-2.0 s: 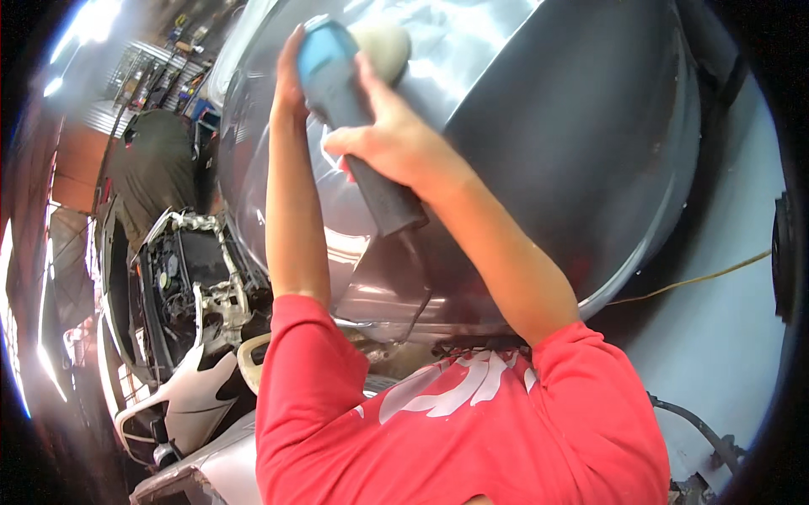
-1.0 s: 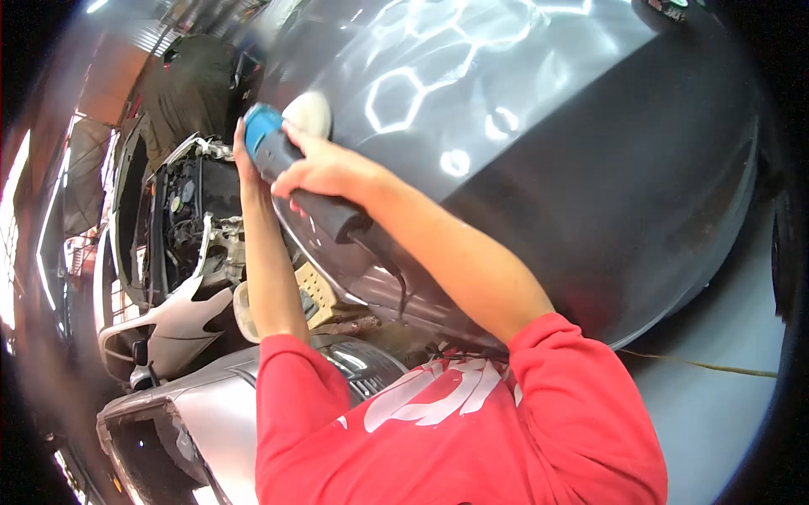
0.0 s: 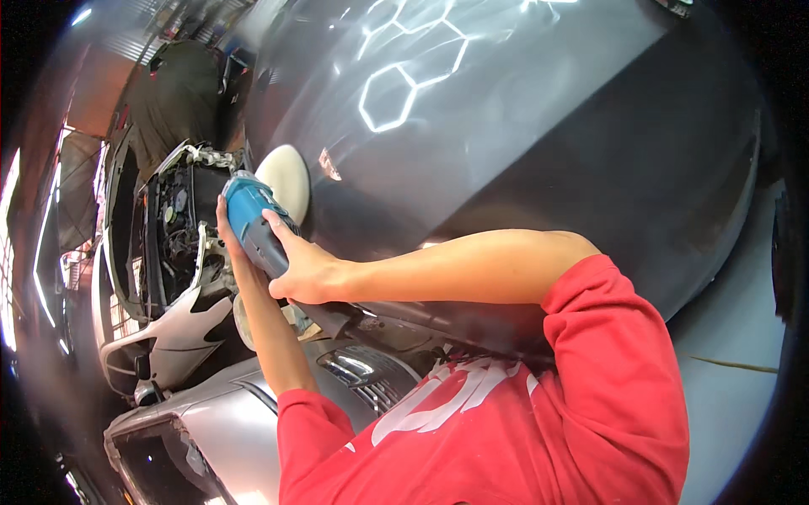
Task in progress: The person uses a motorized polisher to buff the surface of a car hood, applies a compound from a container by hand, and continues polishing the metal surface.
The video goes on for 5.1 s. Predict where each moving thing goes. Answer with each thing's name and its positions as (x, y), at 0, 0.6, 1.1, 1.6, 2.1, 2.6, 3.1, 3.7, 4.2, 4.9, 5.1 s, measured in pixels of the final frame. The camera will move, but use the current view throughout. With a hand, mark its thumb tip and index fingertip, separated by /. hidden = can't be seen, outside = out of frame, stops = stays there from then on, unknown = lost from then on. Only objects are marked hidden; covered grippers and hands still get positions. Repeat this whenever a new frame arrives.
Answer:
blue and black electric polisher: (267, 237) (463, 81) (321, 217) (292, 246) (380, 88) (280, 194) (274, 245) (371, 163) (299, 240) (371, 91) (440, 43)
left hand: (218, 196)/(245, 186) outside (262, 136)/(306, 131) (237, 204)/(259, 186) outside/(364, 8) (235, 133)/(273, 125) (226, 182)/(265, 164) (375, 101)/(340, 38) (253, 179)/(269, 141) (313, 19)/(340, 16) outside
right hand: (279, 289)/(276, 211) (461, 138)/(513, 47) (330, 291)/(347, 182) (302, 297)/(291, 219) (351, 138)/(401, 50) (281, 253)/(295, 166) (277, 313)/(288, 226) (336, 258)/(398, 143) (298, 333)/(315, 232) (346, 157)/(383, 72) (401, 87)/(461, 22)

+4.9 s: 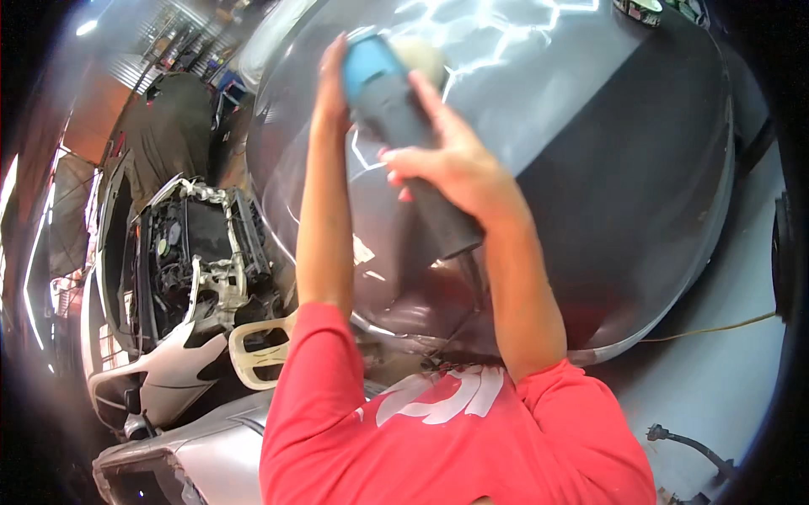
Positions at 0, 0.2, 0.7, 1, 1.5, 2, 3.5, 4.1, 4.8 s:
blue and black electric polisher: (394, 109) (459, 66) (296, 203) (271, 246) (408, 95) (296, 211) (291, 289) (420, 233) (317, 335)
left hand: (338, 39)/(359, 40) outside/(445, 1) (249, 154)/(276, 146) (223, 214)/(247, 200) (359, 34)/(351, 36) (251, 148)/(274, 140) (239, 228)/(247, 212) (415, 104)/(405, 77) (277, 278)/(267, 237)
right hand: (386, 157)/(412, 88) (441, 94)/(480, 46) (292, 255)/(299, 179) (272, 284)/(267, 222) (376, 150)/(417, 77) (293, 272)/(307, 185) (322, 365)/(318, 273) (399, 346)/(465, 245) (335, 425)/(345, 353)

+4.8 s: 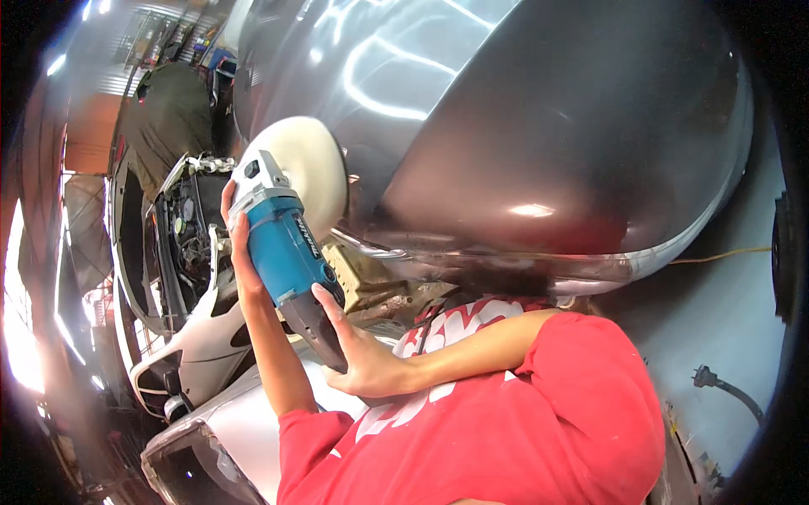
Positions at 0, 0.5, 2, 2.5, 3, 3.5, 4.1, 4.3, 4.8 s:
blue and black electric polisher: (293, 265) (362, 209) (410, 140) (322, 281) (426, 59) (376, 140) (327, 224) (387, 90) (363, 93)
left hand: (243, 210)/(235, 176) (306, 94)/(305, 58) (341, 7)/outside (252, 252)/(252, 235) outside (292, 46)/(293, 37) (240, 198)/(276, 170) (277, 46)/(321, 40) (269, 54)/(308, 43)
right hand: (328, 367)/(324, 280) (356, 366)/(409, 248) (414, 338)/(466, 157) (392, 373)/(345, 269) (452, 198)/(476, 36) (424, 291)/(427, 124) (401, 314)/(347, 194) (451, 185)/(418, 43) (398, 186)/(384, 54)

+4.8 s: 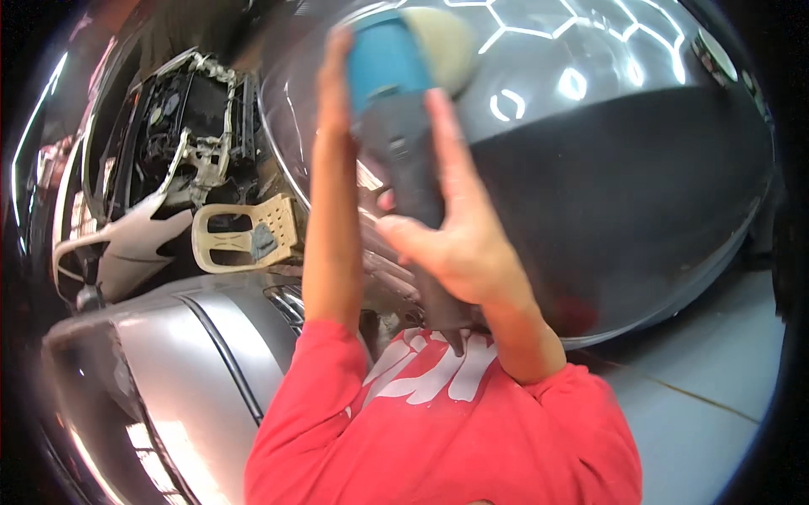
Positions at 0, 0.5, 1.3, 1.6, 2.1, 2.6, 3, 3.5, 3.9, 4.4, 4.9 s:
blue and black electric polisher: (398, 116) (283, 195) (425, 76) (323, 128) (276, 206) (528, 59) (350, 80) (296, 95) (411, 12) (290, 101) (333, 102)
left hand: (338, 27)/(375, 30) (220, 151)/(269, 135) outside/(407, 0) (261, 59)/(323, 68) (212, 168)/(256, 150) outside (307, 53)/(355, 46) (257, 78)/(303, 69) outside (249, 91)/(295, 83) (290, 96)/(305, 83)
right hand: (392, 220)/(436, 102) (299, 276)/(298, 180) (401, 175)/(475, 75) (313, 234)/(352, 124) (300, 290)/(295, 193) (505, 125)/(559, 63) (326, 136)/(374, 50) (290, 138)/(311, 64) (375, 50)/outside (282, 162)/(307, 81) (323, 183)/(352, 90)

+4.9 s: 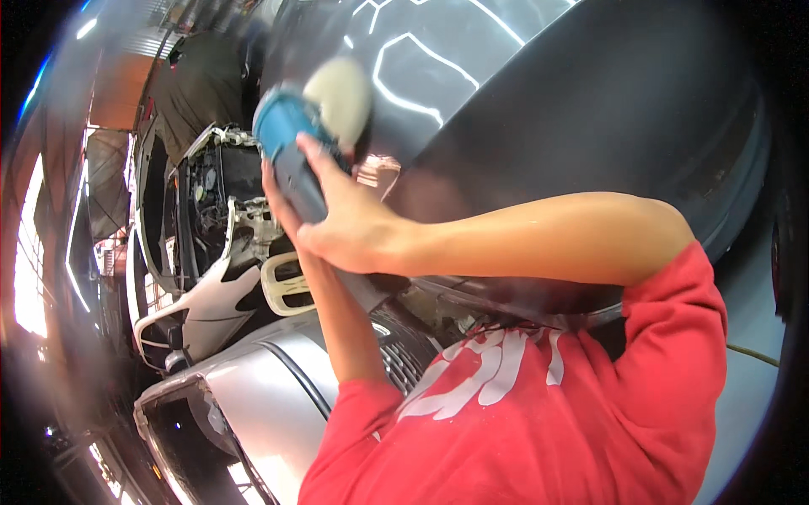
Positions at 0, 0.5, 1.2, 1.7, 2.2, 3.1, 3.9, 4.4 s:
blue and black electric polisher: (303, 162) (377, 98) (293, 250) (327, 135) (286, 198) (319, 77) (285, 216) (352, 120)
left hand: (270, 170)/(285, 150) (312, 84)/(368, 72) (276, 256)/(262, 252) (302, 91)/(299, 75) (283, 161)/(267, 127) (295, 18)/(312, 13) (247, 172)/(273, 161) (305, 48)/(342, 41)
right hand: (308, 231)/(313, 147) (362, 185)/(398, 81) (301, 313)/(291, 235) (321, 215)/(342, 120) (295, 260)/(297, 178) (304, 128)/(334, 52) (296, 269)/(293, 197) (335, 200)/(364, 97)

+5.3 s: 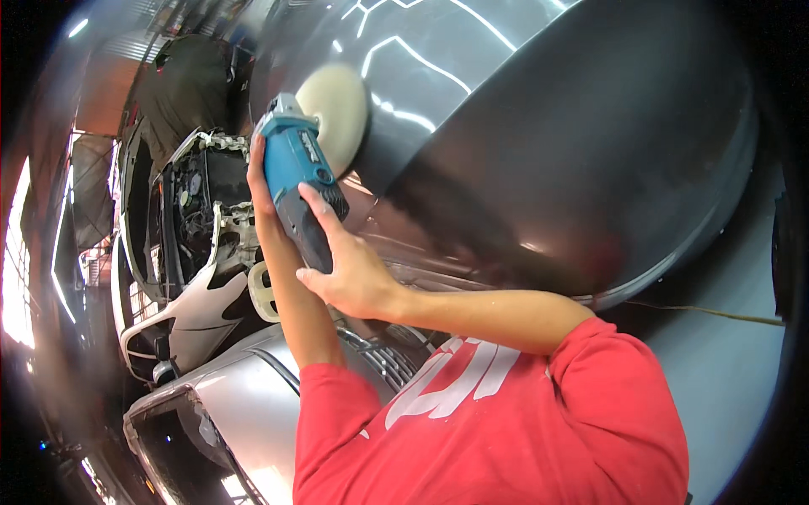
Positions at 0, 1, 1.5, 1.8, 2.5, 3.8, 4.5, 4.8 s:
blue and black electric polisher: (303, 192) (366, 74) (298, 158) (278, 228) (356, 52) (312, 45) (262, 159) (268, 165)
left hand: (253, 136)/(283, 123) (331, 19)/(347, 17) (256, 120)/(272, 102) (226, 192)/(256, 181) outside (278, 3)/(302, 5) (225, 120)/(248, 115) (230, 123)/(255, 117)
right hand: (307, 272)/(312, 186) (339, 174)/(365, 76) (302, 247)/(301, 160) (296, 284)/(278, 212) (337, 106)/(363, 29) (290, 78)/(313, 24) (259, 188)/(254, 132) (269, 200)/(262, 136)

